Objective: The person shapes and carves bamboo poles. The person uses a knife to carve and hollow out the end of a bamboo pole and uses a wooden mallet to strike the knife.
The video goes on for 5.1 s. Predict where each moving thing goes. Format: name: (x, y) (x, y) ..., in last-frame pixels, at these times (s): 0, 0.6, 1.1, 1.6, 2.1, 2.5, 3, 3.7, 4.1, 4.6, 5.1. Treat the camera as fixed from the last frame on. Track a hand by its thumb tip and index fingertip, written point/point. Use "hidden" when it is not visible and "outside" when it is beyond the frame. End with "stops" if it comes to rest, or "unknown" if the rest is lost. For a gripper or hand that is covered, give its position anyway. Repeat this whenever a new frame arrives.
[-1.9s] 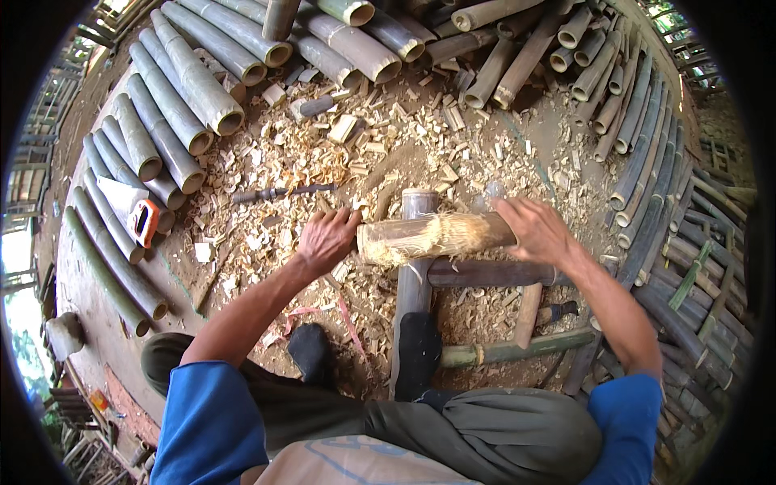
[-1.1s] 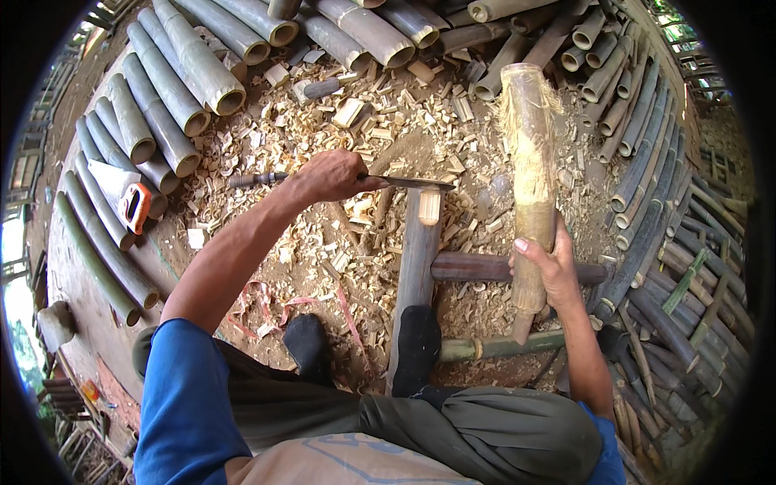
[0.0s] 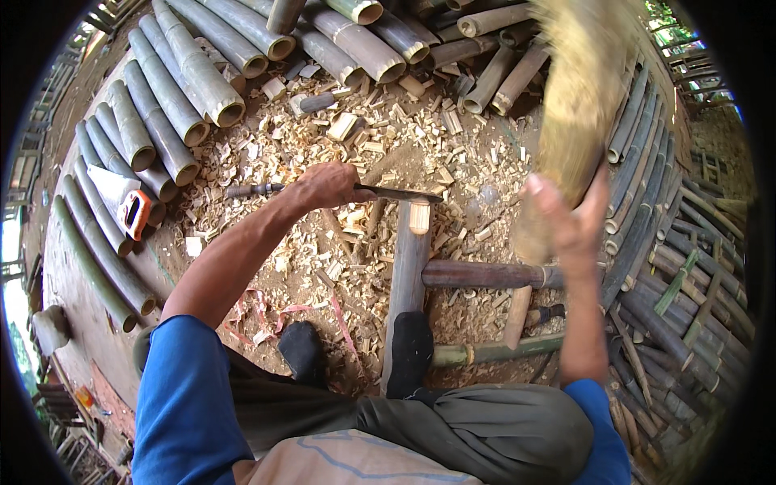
frayed wooden mallet: (572, 121) (443, 206) (436, 191) (529, 180) (483, 190) (403, 277) (432, 267) (424, 254) (406, 312) (408, 309) (444, 246)
long dark-handled knife: (376, 190) (380, 192) (382, 196) (380, 212) (361, 236) (359, 236) (362, 236) (354, 232) (356, 225) (371, 233) (372, 237)
left hand: (371, 201)/(344, 200) (378, 199)/(351, 200) (377, 207)/(349, 208) (353, 205)/(342, 206) (338, 238)/(327, 234) (331, 227)/(321, 231) (334, 230)/(328, 231) (324, 227)/(322, 224) (331, 225)/(326, 228) (346, 231)/(337, 232) (339, 232)/(335, 233)
right hand: (523, 186)/(552, 143) (460, 257)/(474, 222) (460, 247)/(475, 210) (525, 222)/(517, 204) (486, 241)/(492, 204) (451, 296)/(442, 248) (463, 248)/(455, 232) (467, 247)/(455, 232) (451, 294)/(434, 274) (456, 316)/(440, 277) (470, 247)/(469, 225)

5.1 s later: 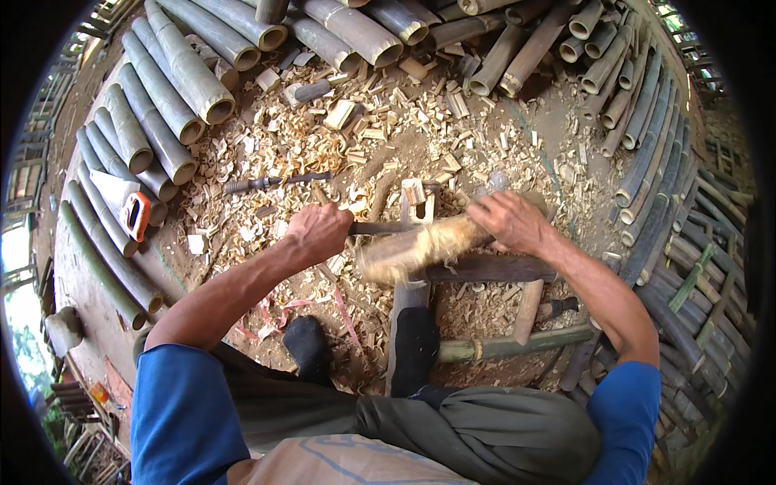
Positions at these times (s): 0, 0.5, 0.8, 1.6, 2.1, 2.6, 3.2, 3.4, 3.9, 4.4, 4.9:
frayed wooden mallet: (446, 238) (440, 311) (452, 304) (491, 177) (502, 164) (453, 178) (448, 126) (426, 183) (466, 181) (440, 185) (431, 263)
long dark-handled knife: (372, 228) (371, 227) (373, 225) (370, 184) (371, 186) (368, 188) (368, 187) (367, 195) (343, 196) (362, 224) (362, 222)
left hand: (337, 224)/(333, 226) (336, 230)/(332, 226) (339, 231)/(335, 224) (360, 200)/(335, 204) (358, 192)/(331, 195) (358, 195)/(327, 195) (355, 191)/(329, 196) (355, 202)/(332, 200) (330, 206)/(321, 205) (337, 227)/(327, 225) (331, 219)/(326, 217)
right hand: (474, 238)/(473, 215) (464, 254)/(459, 245) (465, 243)/(462, 233) (486, 246)/(502, 202) (492, 224)/(504, 188) (462, 221)/(480, 186) (425, 200)/(448, 163) (446, 230)/(461, 173) (469, 231)/(477, 185) (453, 247)/(466, 199) (457, 247)/(444, 219)

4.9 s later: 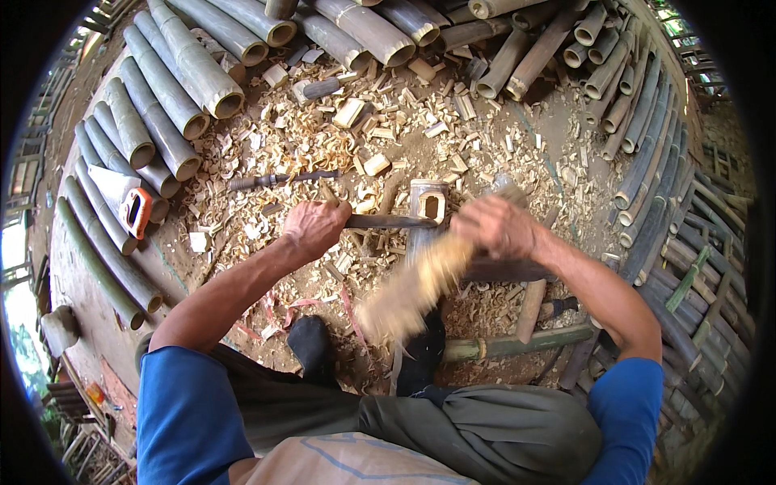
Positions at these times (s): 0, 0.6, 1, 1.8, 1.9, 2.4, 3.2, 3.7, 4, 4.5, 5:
frayed wooden mallet: (439, 263) (441, 161) (477, 175) (498, 173) (501, 181) (509, 177) (523, 191) (464, 235) (461, 235) (464, 255) (472, 161)
long dark-handled knife: (370, 222) (353, 182) (375, 189) (382, 215) (396, 193) (395, 191) (392, 221) (386, 225) (388, 223) (391, 220) (387, 210)
left hand: (338, 219)/(333, 217) (364, 198)/(352, 200) (360, 194)/(334, 198) (378, 223)/(346, 224) (388, 203)/(352, 208) (389, 200)/(354, 200) (371, 224)/(364, 209) (357, 224)/(351, 224) (355, 220)/(350, 223) (357, 217)/(354, 215) (376, 215)/(367, 214)
right hand: (464, 248)/(453, 220) (490, 205)/(497, 170) (473, 227)/(489, 183) (492, 213)/(502, 168) (496, 215)/(510, 175) (501, 217)/(519, 182) (509, 230)/(524, 192) (492, 244)/(479, 212) (483, 243)/(475, 214) (491, 228)/(482, 207) (509, 208)/(518, 167)

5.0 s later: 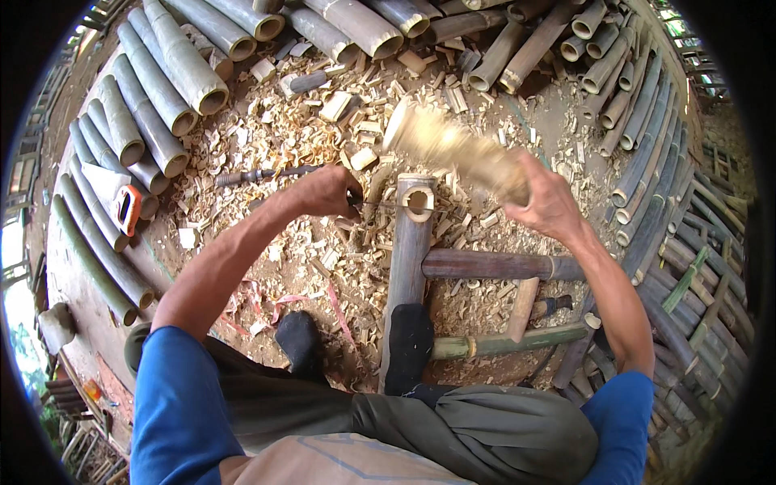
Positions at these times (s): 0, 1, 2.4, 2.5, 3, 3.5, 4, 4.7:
frayed wooden mallet: (463, 154) (532, 195) (481, 189) (454, 200) (441, 184) (432, 251) (422, 258) (442, 120)
long dark-handled knife: (376, 204) (386, 190) (366, 183) (367, 184) (358, 216) (365, 218) (362, 214) (369, 186)
left hand: (364, 209)/(356, 208) (377, 199)/(353, 199) (354, 189)/(324, 189) (358, 191)/(327, 190) (341, 219)/(327, 207) (330, 212)/(323, 213) (325, 212)/(324, 209) (353, 200)/(331, 203)
right hand: (502, 203)/(512, 161) (510, 243)/(535, 203) (466, 232)/(491, 185) (450, 242)/(468, 195) (447, 232)/(463, 176) (458, 237)/(444, 202) (445, 245)/(434, 221) (464, 188)/(484, 149)

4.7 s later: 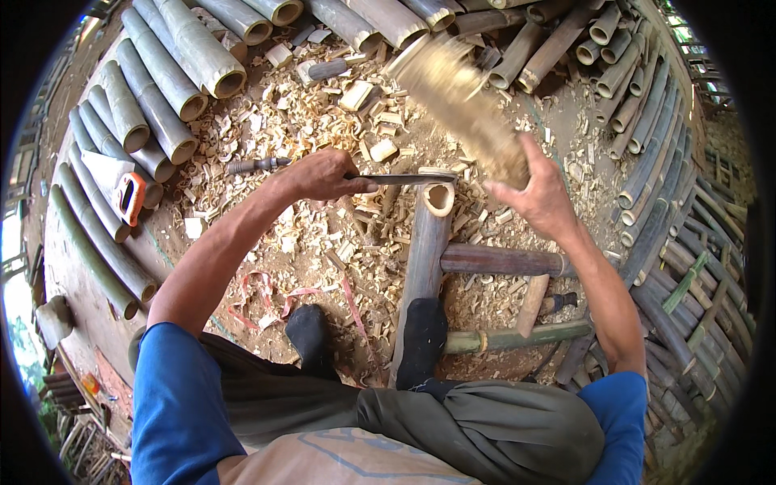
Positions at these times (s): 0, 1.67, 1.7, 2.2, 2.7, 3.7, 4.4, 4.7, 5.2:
frayed wooden mallet: (467, 115) (483, 242) (495, 221) (537, 189) (520, 228) (518, 182) (539, 178) stops
long dark-handled knife: (386, 178) (400, 205) (399, 204) (406, 180) (404, 181) (342, 142) (308, 117) stops
carving knife with black-wrapped wooden handle: (557, 303) (557, 303) (557, 303) (557, 303) (557, 303) (557, 303) (557, 303) (557, 296) (582, 276)
left hand: (370, 192)/(346, 194) (366, 203)/(361, 201) (366, 203)/(361, 202) (397, 190)/(368, 187) (394, 190)/(368, 188) (324, 147)/(330, 121) (374, 203)/(379, 164) (391, 268)/(422, 244) (419, 266)/(435, 247)
right hand: (487, 185)/(506, 146) (506, 239)/(501, 211) (510, 233)/(504, 207) (529, 224)/(545, 188) (518, 254)/(530, 225) (529, 228)/(546, 192) (584, 280)/(592, 284) (551, 284)/(566, 297) (586, 253)/(580, 229)

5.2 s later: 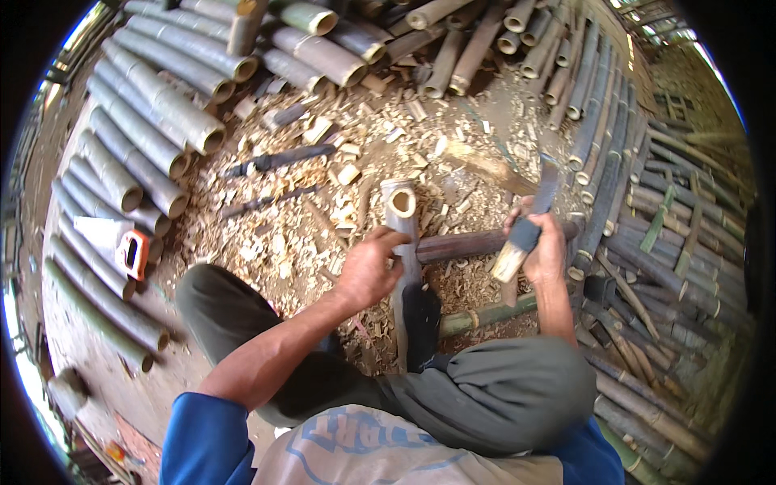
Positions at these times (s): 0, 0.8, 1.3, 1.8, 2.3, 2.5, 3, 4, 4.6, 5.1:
carving knife with black-wrapped wooden handle: (526, 230) (443, 186) (391, 200) (484, 244) (477, 227) (423, 265) (372, 245) (364, 253) (362, 245) (397, 273)
left hand: (394, 261)/(404, 243) (457, 218)/(481, 186) (435, 181)/(405, 140) (455, 248)/(471, 186) (463, 224)/(457, 165) (424, 254)/(454, 213) (345, 258)/(339, 244) (347, 271)/(347, 256) (337, 248)/(338, 237) (415, 299)/(387, 285)
right hand: (533, 214)/(524, 197) (442, 200)/(444, 199) (419, 183)/(417, 177) (439, 245)/(438, 214) (441, 223)/(436, 208) (406, 229)/(403, 233) (392, 224)/(375, 233) (394, 225)/(380, 235) (392, 228)/(374, 235) (397, 235)/(396, 250)

